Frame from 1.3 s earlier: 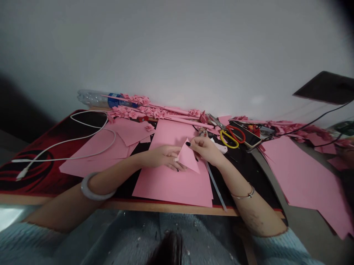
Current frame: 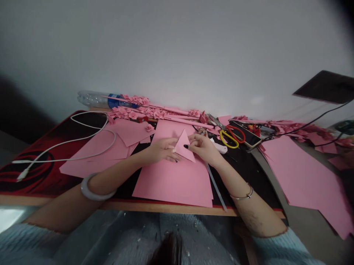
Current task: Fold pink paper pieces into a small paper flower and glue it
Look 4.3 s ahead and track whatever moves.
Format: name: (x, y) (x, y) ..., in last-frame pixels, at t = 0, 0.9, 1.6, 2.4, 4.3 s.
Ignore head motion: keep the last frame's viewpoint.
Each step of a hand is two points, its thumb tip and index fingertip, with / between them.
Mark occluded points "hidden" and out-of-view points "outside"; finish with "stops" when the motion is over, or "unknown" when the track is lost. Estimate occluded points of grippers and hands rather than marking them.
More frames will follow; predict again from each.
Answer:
small folded pink paper: (183, 146) (180, 138) (183, 150) (181, 143) (178, 145)
left hand: (181, 152)/(185, 144) (178, 142)/(182, 136) (179, 149)/(181, 146) (178, 145)/(180, 140) unknown
right hand: (186, 146)/(186, 142) (188, 142)/(195, 152) (186, 144)/(193, 152) (192, 139)/(189, 131) (187, 142)/(192, 148)

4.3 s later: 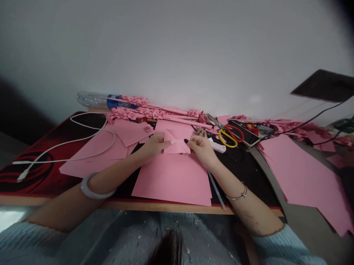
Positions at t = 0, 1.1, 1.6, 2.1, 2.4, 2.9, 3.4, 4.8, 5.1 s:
small folded pink paper: (177, 145) (177, 146) (177, 146) (177, 145) (177, 145) (177, 145) (177, 145) (178, 147) (177, 153)
right hand: (185, 141)/(191, 147) (186, 143)/(181, 136) (186, 144)/(181, 137) (185, 145)/(180, 137) (185, 145)/(181, 138) (185, 145)/(181, 137) (185, 145)/(181, 137) (184, 150)/(183, 149) (181, 151)/(186, 157)

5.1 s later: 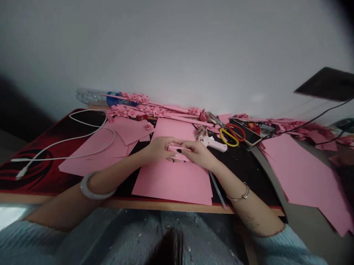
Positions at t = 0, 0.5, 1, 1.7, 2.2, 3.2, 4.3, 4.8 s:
small folded pink paper: (178, 152) (181, 150) (182, 149) (177, 148) (177, 148) (179, 146) (180, 140) (180, 140)
left hand: (178, 155)/(184, 145) (180, 153)/(184, 141) (180, 151)/(184, 140) (176, 146)/(177, 147) (176, 143)/(168, 148) (180, 155)/(184, 137) (178, 146)/(179, 132) (179, 147)/(180, 133)
right hand: (182, 150)/(187, 156) (184, 143)/(193, 150) (189, 138)/(201, 148) (186, 144)/(187, 149) (185, 144)/(188, 150) (187, 140)/(184, 138) (192, 142)/(187, 127) (192, 142)/(186, 128)

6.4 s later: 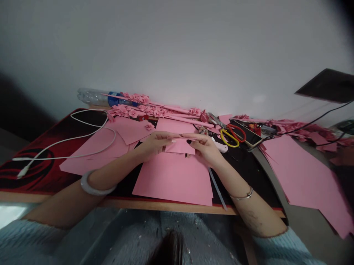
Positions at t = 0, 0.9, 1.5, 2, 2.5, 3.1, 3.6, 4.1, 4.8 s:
right hand: (189, 144)/(182, 137) (184, 146)/(179, 136) (184, 145)/(179, 136) (184, 145)/(182, 141) (182, 148)/(185, 155) (189, 139)/(198, 148) (186, 141)/(187, 145) (187, 142)/(190, 147) (188, 139)/(187, 137)

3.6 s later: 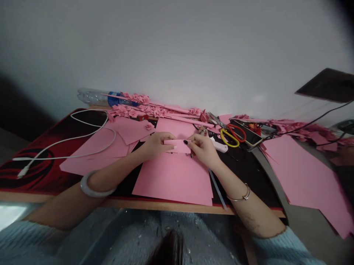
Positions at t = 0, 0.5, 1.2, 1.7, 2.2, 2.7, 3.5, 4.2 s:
left hand: (176, 146)/(177, 143) (177, 142)/(163, 146) (180, 150)/(185, 139) (178, 142)/(179, 146) (182, 153)/(188, 144) (178, 138)/(184, 142) (183, 149)/(183, 151) (175, 142)/(184, 136)
right hand: (186, 141)/(187, 145) (186, 142)/(189, 147) (188, 139)/(187, 137) (186, 141)/(190, 147) (188, 139)/(192, 145) (188, 140)/(190, 145) (189, 138)/(186, 142) (184, 145)/(181, 139)

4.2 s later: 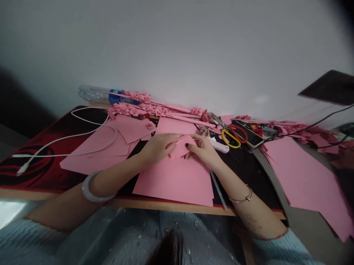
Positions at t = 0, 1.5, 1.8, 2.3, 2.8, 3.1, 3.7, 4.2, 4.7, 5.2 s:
small folded pink paper: (181, 146) (182, 143) (178, 139) (182, 143) (186, 142) (190, 138) (187, 143) (184, 142) (183, 137) (183, 142)
left hand: (176, 142)/(186, 136) (168, 138)/(170, 136) (164, 134)/(165, 132) (170, 137)/(173, 137) (165, 133)/(166, 135) (169, 129)/(170, 129) (179, 145)/(179, 150) (176, 138)/(163, 145) (178, 141)/(177, 144) (172, 137)/(178, 136)
right hand: (186, 145)/(182, 138) (206, 133)/(198, 138) (210, 132)/(207, 134) (204, 130)/(193, 139) (210, 127)/(202, 136) (213, 127)/(205, 134) (205, 129)/(195, 137) (185, 145)/(186, 144) (192, 138)/(191, 140) (195, 142)/(190, 137)

